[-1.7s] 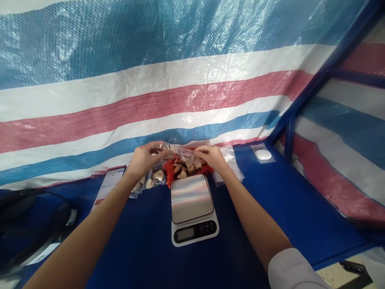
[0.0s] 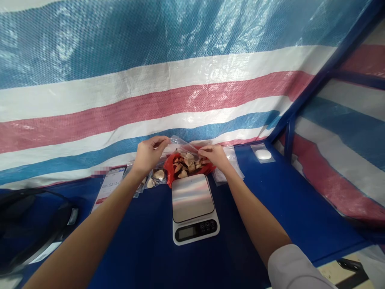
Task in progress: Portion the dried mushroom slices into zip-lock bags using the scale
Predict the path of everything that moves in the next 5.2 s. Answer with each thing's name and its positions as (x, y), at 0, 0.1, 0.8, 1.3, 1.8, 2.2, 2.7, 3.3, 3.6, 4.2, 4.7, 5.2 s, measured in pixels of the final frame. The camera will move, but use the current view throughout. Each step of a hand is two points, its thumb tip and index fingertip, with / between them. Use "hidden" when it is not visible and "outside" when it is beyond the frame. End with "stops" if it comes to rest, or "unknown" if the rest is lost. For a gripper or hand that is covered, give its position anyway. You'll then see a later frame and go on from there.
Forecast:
clear zip-lock bag: (183, 149) (183, 146) (183, 145) (175, 146) (172, 147) (165, 152) (163, 164) (181, 184) (179, 187) (182, 193) (174, 202) (190, 192)
left hand: (169, 140)/(170, 142) (169, 138)/(170, 139) (171, 143)/(172, 144) (165, 137)/(165, 139) (162, 141)/(162, 143) (150, 148)/(152, 149) (157, 164)/(158, 160) (167, 180)/(168, 182) (166, 186)/(168, 185) (163, 184)/(165, 177) (188, 187)/(188, 188) (189, 177)/(191, 175)
right hand: (198, 151)/(197, 153) (197, 151)/(196, 152) (200, 150)/(199, 151) (193, 153)/(193, 154) (191, 155)/(190, 156) (187, 154)/(186, 156) (185, 160)/(185, 158) (200, 177)/(201, 168) (196, 182)/(199, 176) (197, 186)/(199, 180) (193, 194)/(192, 188) (207, 180)/(205, 170)

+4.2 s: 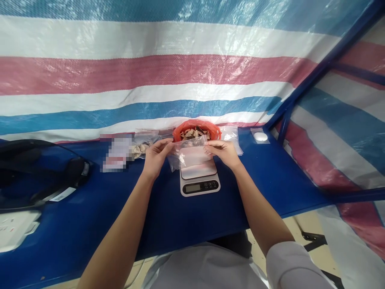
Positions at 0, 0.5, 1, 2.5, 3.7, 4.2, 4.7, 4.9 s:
clear zip-lock bag: (189, 154) (183, 160) (198, 152) (231, 138) stops
left hand: (174, 143)/(173, 141) (198, 145)/(195, 150) (201, 135)/(200, 138) (234, 156)/(232, 154) (233, 156)/(230, 152) (197, 153)/(198, 148) (171, 164)/(170, 155) (172, 165)/(170, 155)
right hand: (205, 147)/(204, 146) (201, 153)/(199, 151) (214, 141)/(211, 138) (235, 129)/(233, 125) (227, 133)/(220, 128) (224, 158)/(218, 153) (220, 163)/(215, 155) (219, 163)/(215, 155)

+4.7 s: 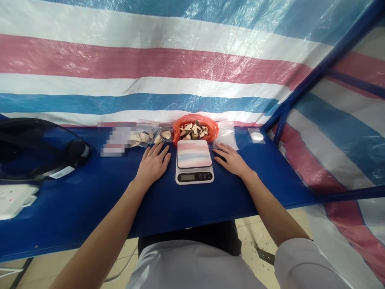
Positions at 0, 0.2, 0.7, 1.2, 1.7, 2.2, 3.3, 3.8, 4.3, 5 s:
clear zip-lock bag: (142, 136) (142, 136) (142, 136) (142, 136) (142, 136) (143, 133) (183, 140) (184, 144) (183, 144) (178, 143)
left hand: (169, 154)/(168, 147) (170, 156)/(168, 147) (170, 156)/(169, 147) (161, 142)/(163, 136) (151, 144)/(154, 133) (150, 139)/(155, 134) (176, 139)/(174, 136) (175, 142)/(173, 139) (170, 140)/(167, 134) (184, 121)/(183, 133)
right hand: (216, 157)/(212, 151) (215, 158)/(212, 151) (215, 158)/(211, 151) (216, 151)/(212, 146) (212, 153)/(208, 148) (212, 153)/(208, 149) (196, 133)/(194, 126) (196, 137)/(196, 134) (197, 137)/(197, 136) (184, 131)/(181, 131)

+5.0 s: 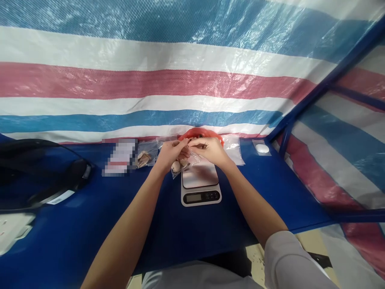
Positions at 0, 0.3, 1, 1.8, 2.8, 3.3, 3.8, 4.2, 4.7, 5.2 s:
clear zip-lock bag: (185, 160) (185, 156) (187, 157) (186, 157) (194, 148) (192, 148) (192, 148) (196, 141) (199, 128) (203, 119)
left hand: (190, 138)/(190, 149) (192, 141)/(190, 147) (194, 147)/(191, 151) (188, 148)/(187, 154) (197, 161)/(195, 136) (197, 154)/(197, 138) (194, 155)/(191, 146) (188, 151)/(180, 151) (192, 134)/(186, 132) (193, 126)/(188, 116)
right hand: (191, 148)/(187, 148) (191, 147)/(191, 149) (195, 149)/(195, 152) (192, 148)/(190, 149) (198, 147)/(198, 151) (196, 144)/(194, 146) (199, 144)/(197, 146) (205, 138)/(203, 138) (208, 123)/(205, 123) (213, 123)/(211, 124)

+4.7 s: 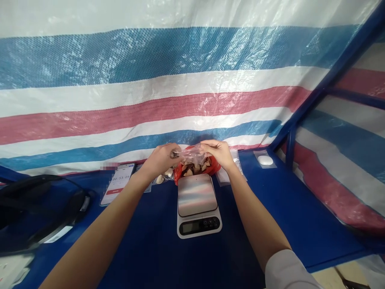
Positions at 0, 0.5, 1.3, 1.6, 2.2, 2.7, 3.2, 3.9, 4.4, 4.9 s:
clear zip-lock bag: (187, 156) (190, 147) (191, 145) (192, 144) (189, 143) (186, 144) (192, 143) (189, 143) (191, 143) (191, 142)
left hand: (185, 157)/(180, 155) (186, 149)/(181, 138) (187, 135)/(184, 137) (187, 135)/(185, 138) (185, 135)/(181, 138) (180, 138)/(177, 142) (185, 137)/(182, 140) (184, 137)/(181, 141) (187, 136)/(184, 139) (186, 133)/(183, 138)
right hand: (200, 145)/(199, 143) (207, 142)/(206, 143) (202, 147)/(200, 149) (205, 146)/(203, 148) (202, 149)/(201, 151) (202, 150)/(200, 152) (207, 145)/(206, 148) (202, 149)/(200, 151) (202, 152)/(200, 153) (204, 149)/(203, 151)

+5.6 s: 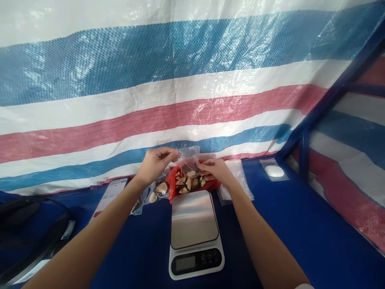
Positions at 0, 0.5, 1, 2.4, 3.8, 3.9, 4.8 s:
right hand: (196, 166)/(200, 169) (200, 165)/(201, 168) (201, 168)/(201, 167) (201, 166)/(200, 163) (203, 163)/(201, 164) (202, 163)/(200, 163) (198, 162)/(197, 163)

